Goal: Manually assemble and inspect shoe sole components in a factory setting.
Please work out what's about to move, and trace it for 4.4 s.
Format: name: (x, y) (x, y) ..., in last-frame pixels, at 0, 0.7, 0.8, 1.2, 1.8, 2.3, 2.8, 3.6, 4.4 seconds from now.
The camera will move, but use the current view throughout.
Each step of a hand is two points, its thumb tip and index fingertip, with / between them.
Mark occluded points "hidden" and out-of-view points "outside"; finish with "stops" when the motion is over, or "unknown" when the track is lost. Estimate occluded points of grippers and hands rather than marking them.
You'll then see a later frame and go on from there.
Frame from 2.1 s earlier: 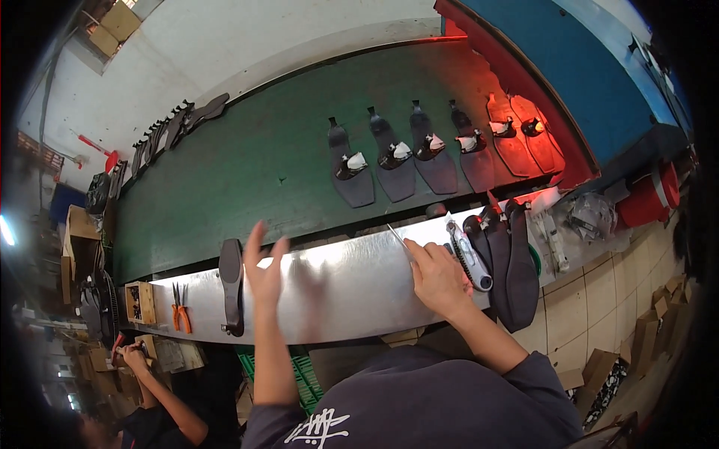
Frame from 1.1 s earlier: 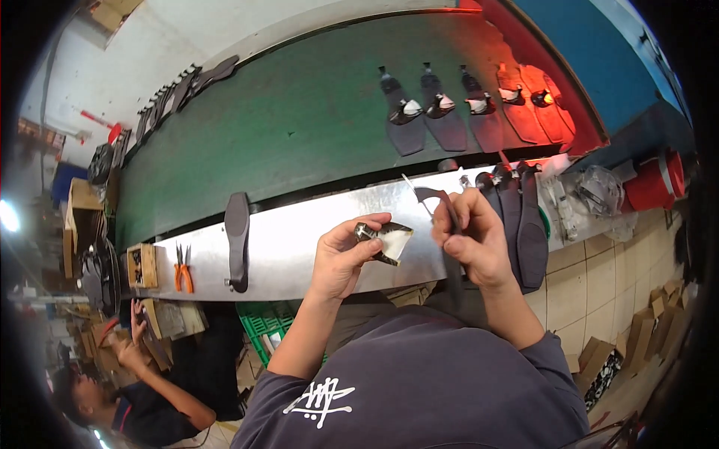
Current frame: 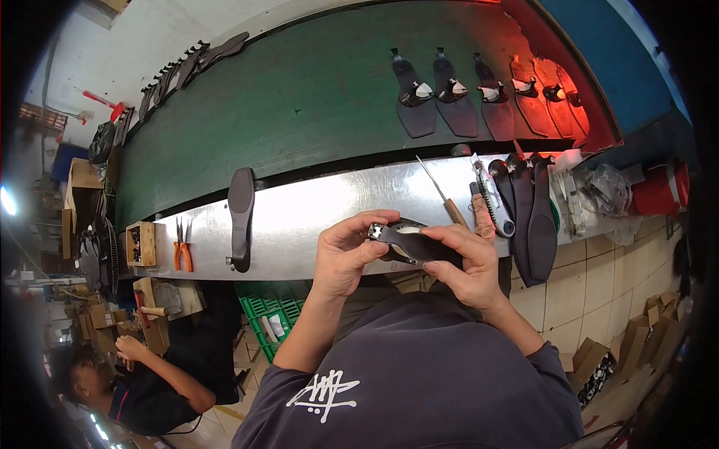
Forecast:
black shoe sole: (429, 248) (426, 258) (427, 259) (424, 263) (424, 257) (423, 253) (423, 250) (417, 267) (393, 222)
black shoe heel: (389, 236) (389, 244) (389, 246) (393, 253) (398, 243) (396, 239) (391, 238) (389, 265) (307, 250)
left hand: (384, 250)/(384, 221) (377, 260)/(384, 234) (375, 263)/(383, 235) (375, 272)/(391, 246) (384, 253)/(398, 223) (390, 250)/(399, 220) (386, 248)/(398, 218) (391, 250)/(405, 244) (311, 234)/(321, 224)
right hand: (429, 265)/(425, 232) (427, 269)/(417, 236) (425, 269)/(416, 237) (420, 273)/(413, 242) (421, 262)/(418, 255) (417, 273)/(418, 257) (417, 270)/(417, 260) (416, 265)/(426, 259) (443, 200)/(443, 179)

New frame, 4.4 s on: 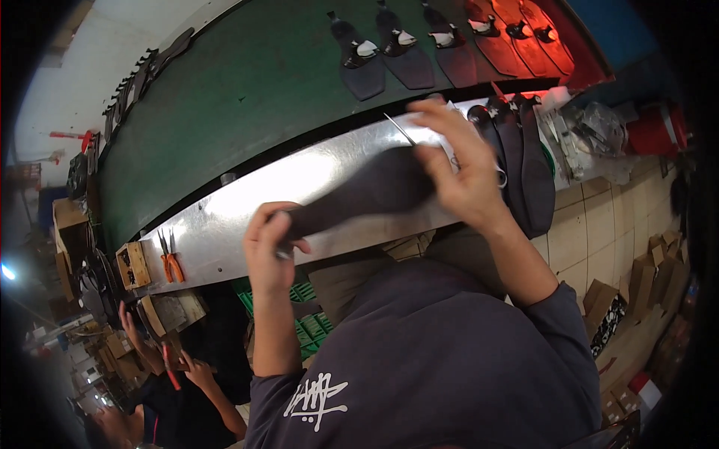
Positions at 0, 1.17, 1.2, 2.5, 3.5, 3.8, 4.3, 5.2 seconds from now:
wooden-handled awl: (404, 134) (376, 202) (376, 203) (359, 232) (357, 237) (363, 212) (361, 230) (359, 239)
black shoe sole: (371, 191) (368, 165) (366, 165) (356, 162) (193, 199) (194, 224) stops
black shoe heel: (283, 238) (341, 228) (341, 230) (335, 226) (210, 251) (208, 268) stops
black sole with heel attached: hidden (280, 309) (280, 309) (280, 309) (280, 309) (280, 309) (287, 304) (342, 274)
left hand: (282, 221)/(292, 207) (327, 192)/(339, 197) (325, 192)/(339, 196) (297, 182)/(333, 197) (188, 248)/(199, 234) (230, 298)/(216, 295) (330, 302)/(323, 292) (338, 238)/(336, 225)
right hand: (423, 159)/(418, 135) (391, 221)/(372, 197) (391, 222)/(373, 197) (375, 246)/(374, 244) (374, 245)/(372, 244) (375, 221)/(373, 224) (374, 235)/(374, 238) (371, 249)/(344, 232)

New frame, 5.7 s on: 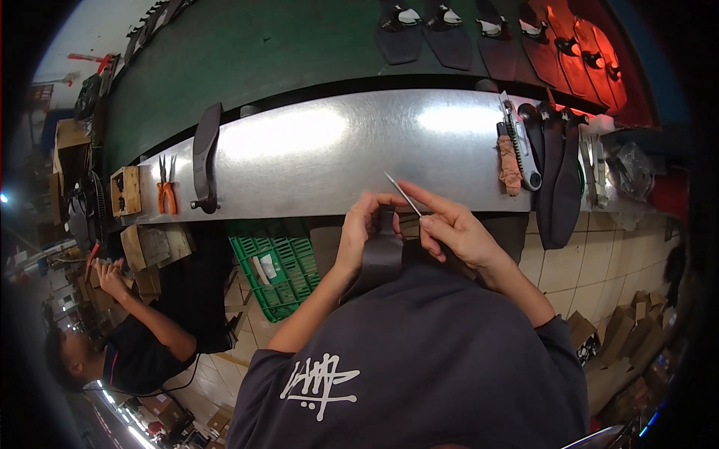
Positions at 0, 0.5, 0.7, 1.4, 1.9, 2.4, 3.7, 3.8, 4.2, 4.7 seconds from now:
wooden-handled awl: (416, 210) (406, 246) (409, 245) (414, 235) (463, 147) (459, 138) (456, 142) (464, 142) (467, 158) (467, 158)
black sole with heel attached: (383, 249) (387, 254) (388, 259) (386, 263) (243, 127) (216, 143) stops
black shoe sole: (398, 31) (398, 31) (398, 31) (398, 31) (398, 31) (398, 31) (357, 34) (365, 24) (396, 45) (522, 167)
black shoe heel: (401, 19) (401, 19) (401, 19) (401, 19) (401, 19) (401, 19) (395, 51) (396, 47) (389, 47) (396, 185)
left hand: (368, 195)/(403, 201) (338, 185)/(404, 225) (344, 184)/(409, 227) (376, 198)/(411, 238) (182, 175)/(175, 165) (196, 186)/(191, 200) (394, 56)/(380, 50) (397, 53)/(383, 44) (396, 76)/(383, 63) (387, 190)/(391, 159)
right hand: (422, 221)/(404, 187) (415, 255)/(398, 203) (418, 253)/(398, 214) (423, 243)/(402, 219) (466, 174)/(449, 140) (459, 163)/(455, 128) (463, 154)/(463, 118) (466, 160)/(467, 124) (496, 145)/(490, 125) (498, 205)/(527, 172)

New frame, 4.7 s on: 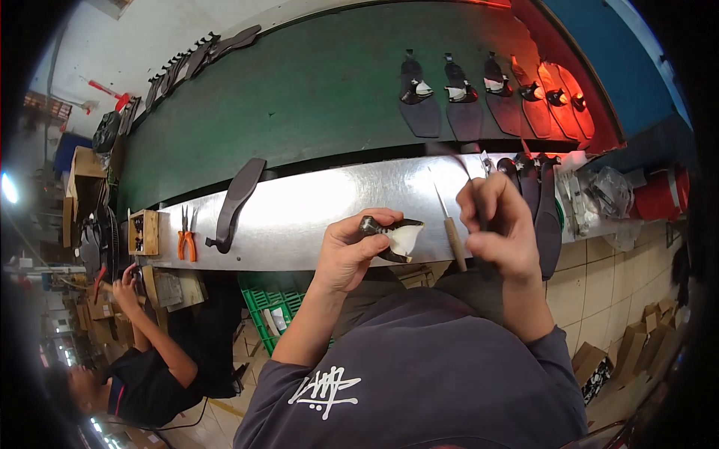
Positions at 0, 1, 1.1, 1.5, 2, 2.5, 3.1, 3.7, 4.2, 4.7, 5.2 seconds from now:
black shoe sole: (481, 213) (436, 249) (436, 250) (434, 249) (434, 257) (435, 255) (433, 243) (431, 246) (431, 253) (430, 257) (434, 259)
black shoe heel: (391, 237) (393, 236) (393, 237) (393, 240) (397, 246) (403, 242) (403, 232) (399, 230) (394, 246) stops
left hand: (385, 243)/(388, 219) (391, 250)/(390, 224) (391, 250)/(391, 225) (391, 254)/(393, 226) (384, 263)/(396, 237) (395, 258)/(408, 233) (394, 247)/(404, 216) (392, 242)/(400, 214) (386, 238)/(401, 222) (402, 242)/(408, 237) (407, 248)/(404, 247)
right hand: (468, 244)/(490, 217) (445, 268)/(436, 233) (446, 267)/(436, 231) (447, 264)/(436, 230) (443, 269)/(431, 237) (436, 265)/(428, 233) (432, 258)/(426, 250) (422, 266)/(424, 255) (431, 255)/(433, 240) (425, 255)/(432, 246) (424, 254)/(426, 244)

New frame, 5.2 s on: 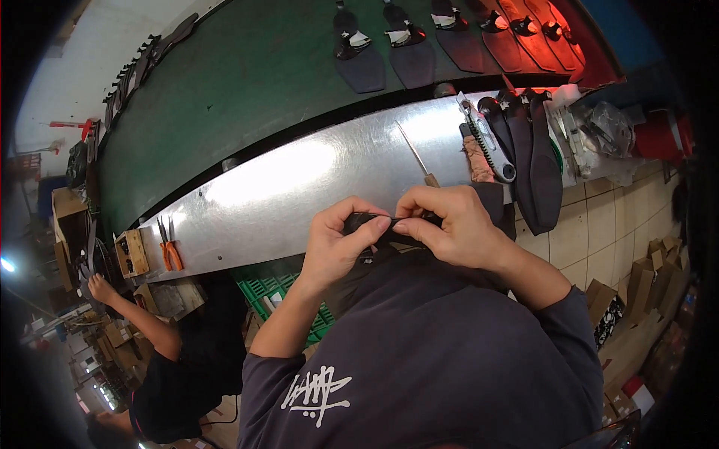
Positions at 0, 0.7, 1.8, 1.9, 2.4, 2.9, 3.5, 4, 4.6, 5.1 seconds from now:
wooden-handled awl: (426, 172) (401, 176) (377, 231) (374, 229) (370, 227) (372, 219) (371, 233) (389, 199) (390, 204) (418, 169)
black shoe sole: (418, 228) (334, 158) (371, 166) (376, 169) (367, 182) (247, 155) (299, 166) (286, 165) (285, 192) (193, 197)
black shoe heel: (366, 228) (325, 217) (344, 220) (342, 222) (334, 222) (347, 221) (355, 220) (365, 188) (384, 193) (241, 230)
left hand: (383, 221)/(381, 220) (314, 193)/(326, 188) (297, 197)/(348, 198) (293, 200)/(346, 201) (261, 221)/(341, 203) (290, 185)/(337, 183) (295, 175)/(352, 188) (328, 173)/(351, 152) (367, 195)/(357, 163) (224, 219)/(229, 201)
right hand: (404, 226)/(405, 214) (419, 195)/(404, 163) (386, 243)/(375, 208) (385, 238)/(371, 211) (389, 235)/(382, 227) (389, 227)/(392, 225) (384, 255)/(390, 253) (397, 208)/(384, 169) (395, 212)/(378, 181) (419, 172)/(395, 156)

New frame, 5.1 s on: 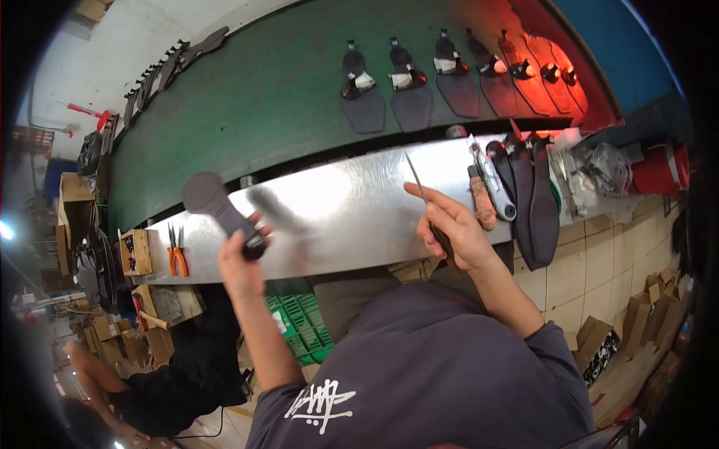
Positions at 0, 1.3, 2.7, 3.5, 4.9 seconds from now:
wooden-handled awl: (427, 204) (444, 191) stops
black shoe sole: (220, 208) (184, 256) hidden hidden hidden
black shoe sole: (361, 97) (429, 215) (421, 246) (413, 258) (410, 247)
black shoe heel: (358, 85) (403, 200) (372, 241) (377, 249) (383, 238)
left hand: (240, 234)/(245, 217) (383, 194)/(387, 172) (371, 254)/(369, 224) (370, 266)/(376, 237) (370, 253)/(382, 213)
right hand: (428, 207)/(407, 191) (449, 196)/(434, 157) (423, 265)/(414, 229) (421, 271)/(407, 237) (409, 256)/(405, 248)

